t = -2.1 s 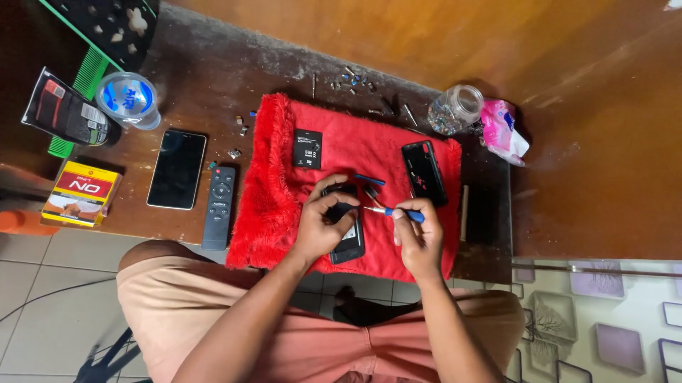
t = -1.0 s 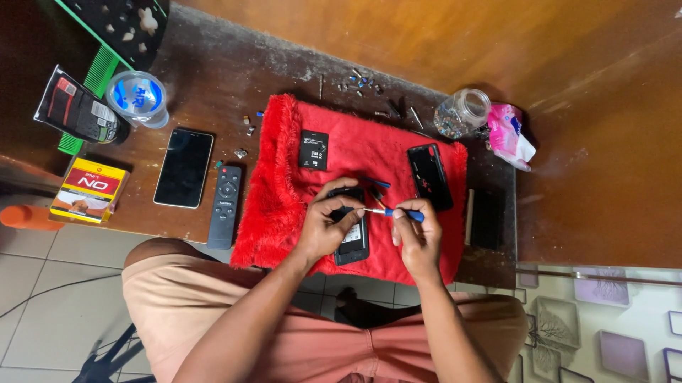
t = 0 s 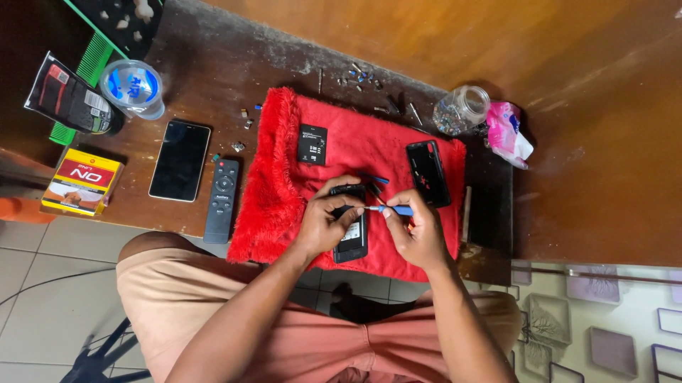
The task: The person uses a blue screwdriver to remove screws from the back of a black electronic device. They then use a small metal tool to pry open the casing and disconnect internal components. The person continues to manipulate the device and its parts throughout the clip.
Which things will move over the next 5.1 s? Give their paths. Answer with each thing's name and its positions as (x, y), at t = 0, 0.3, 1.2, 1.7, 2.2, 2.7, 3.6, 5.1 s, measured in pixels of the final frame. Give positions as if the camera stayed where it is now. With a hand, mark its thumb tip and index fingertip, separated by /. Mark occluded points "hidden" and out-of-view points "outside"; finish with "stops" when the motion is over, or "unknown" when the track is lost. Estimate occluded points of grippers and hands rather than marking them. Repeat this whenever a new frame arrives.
blue screwdriver: (388, 210) (395, 209) (363, 200) (360, 198) (350, 196) stops
left hand: (365, 208)/(367, 204) (366, 209)/(365, 192) (348, 200)/(329, 155) (348, 200)/(328, 153) (348, 200)/(327, 154) (345, 202)/(325, 157) (346, 202)/(333, 157) (352, 200)/(344, 173)
right hand: (388, 211)/(388, 204) (395, 208)/(396, 202) (357, 199)/(362, 193) (352, 198)/(357, 191) (351, 202)/(346, 190) (348, 193)/(338, 181) (346, 197)/(364, 190) (351, 198)/(343, 186)

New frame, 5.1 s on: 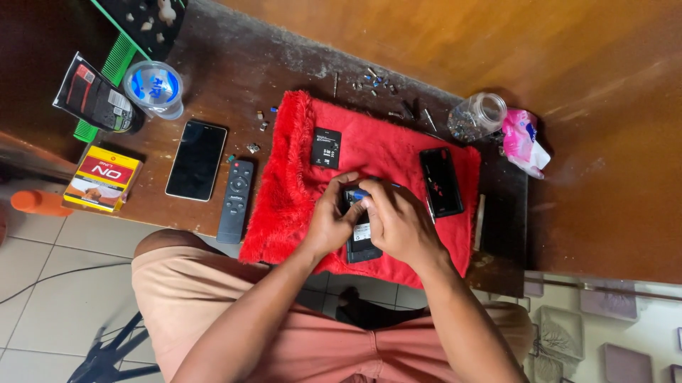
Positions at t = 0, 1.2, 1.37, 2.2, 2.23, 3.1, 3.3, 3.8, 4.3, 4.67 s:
black phone with open back: (361, 224) (360, 202) stops
blue screwdriver: (361, 196) (372, 183) stops
right hand: (365, 200)/(357, 187) (374, 191)/(373, 175) (367, 189)/(375, 176) (375, 181)/(381, 174) (373, 182)/(380, 173) (369, 183)/(369, 174) (367, 183)/(367, 168) (366, 180)/(370, 173) stops

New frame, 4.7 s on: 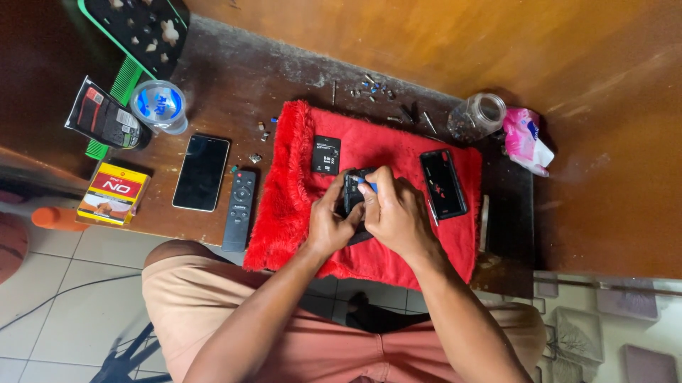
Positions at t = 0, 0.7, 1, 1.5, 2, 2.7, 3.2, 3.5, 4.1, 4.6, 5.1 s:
blue screwdriver: (369, 185) (428, 221) (425, 220) (426, 222) (454, 204) (449, 194) (443, 197) (403, 207) (395, 209) stops
left hand: (365, 207)/(352, 172) (363, 208)/(344, 164) (363, 208)/(357, 170) (362, 207)/(369, 196) (351, 202)/(341, 171) (356, 209)/(357, 179) (360, 212)/(363, 193) (368, 207)/(364, 189) (365, 203)/(365, 198) (359, 200)/(359, 194) (360, 201)/(359, 195)
right hand: (362, 187)/(368, 179) (422, 220)/(423, 218) (419, 220)/(420, 218) (417, 222)/(419, 219) (453, 203)/(454, 199) (440, 190)/(444, 187) (439, 193)/(442, 191) (402, 206)/(403, 201) (396, 207)/(398, 203) (399, 207)/(399, 202) (392, 207)/(394, 201)

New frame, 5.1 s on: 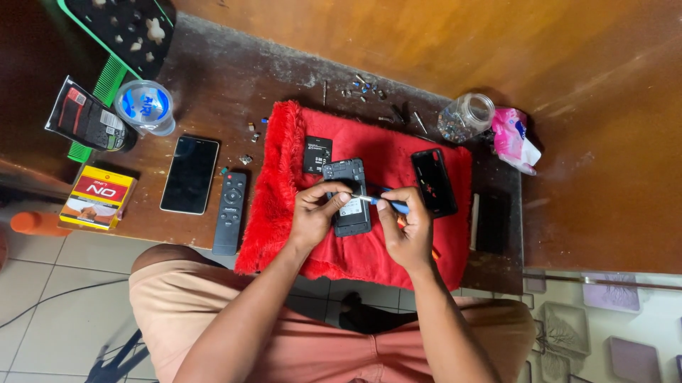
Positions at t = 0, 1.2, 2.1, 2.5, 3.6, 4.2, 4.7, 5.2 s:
left hand: (351, 197)/(350, 192) (355, 197)/(355, 193) (353, 196)/(354, 186) (351, 196)/(352, 191) (352, 198)/(322, 152) (346, 197)/(340, 163) (347, 197)/(342, 168) (347, 197)/(343, 170)
right hand: (382, 202)/(384, 197) (385, 201)/(386, 196) (388, 200)/(387, 198) (387, 201)/(386, 198) (386, 199)/(392, 193) (375, 203)/(379, 199) stops

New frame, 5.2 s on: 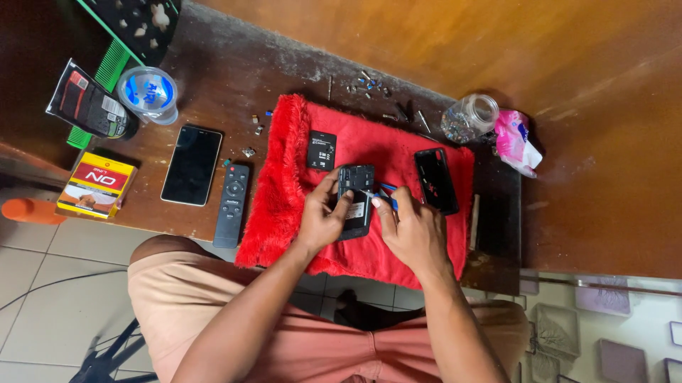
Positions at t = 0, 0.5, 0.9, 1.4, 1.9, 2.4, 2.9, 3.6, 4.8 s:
right hand: (378, 202)/(393, 201) (380, 209)/(387, 188) (374, 205)/(381, 188) (383, 203)/(377, 193) (379, 207)/(385, 199) (375, 207)/(385, 198) (377, 204)/(385, 197) (374, 205)/(381, 192) (378, 205)/(386, 200)

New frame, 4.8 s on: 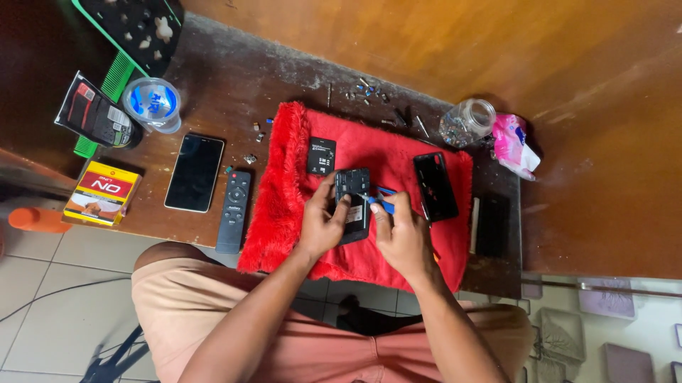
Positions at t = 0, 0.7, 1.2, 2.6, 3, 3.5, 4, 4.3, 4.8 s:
black phone with open back: (353, 205) (352, 203) (352, 203) (351, 202) (351, 199) (347, 188) stops
blue screwdriver: (382, 203) (437, 185) (437, 185) (395, 204) (396, 206) (382, 202) (378, 200) stops
left hand: (349, 198)/(345, 171) (351, 201)/(340, 164) (355, 203)/(350, 169) (361, 201)/(361, 192) (359, 198)/(361, 190) (353, 192)/(352, 182) stops
right hand: (376, 208)/(384, 204) (435, 182)/(439, 180) (437, 182)/(441, 180) (401, 206)/(398, 200) (400, 208)/(399, 203) (386, 205)/(383, 199) (383, 200)/(379, 197) stops

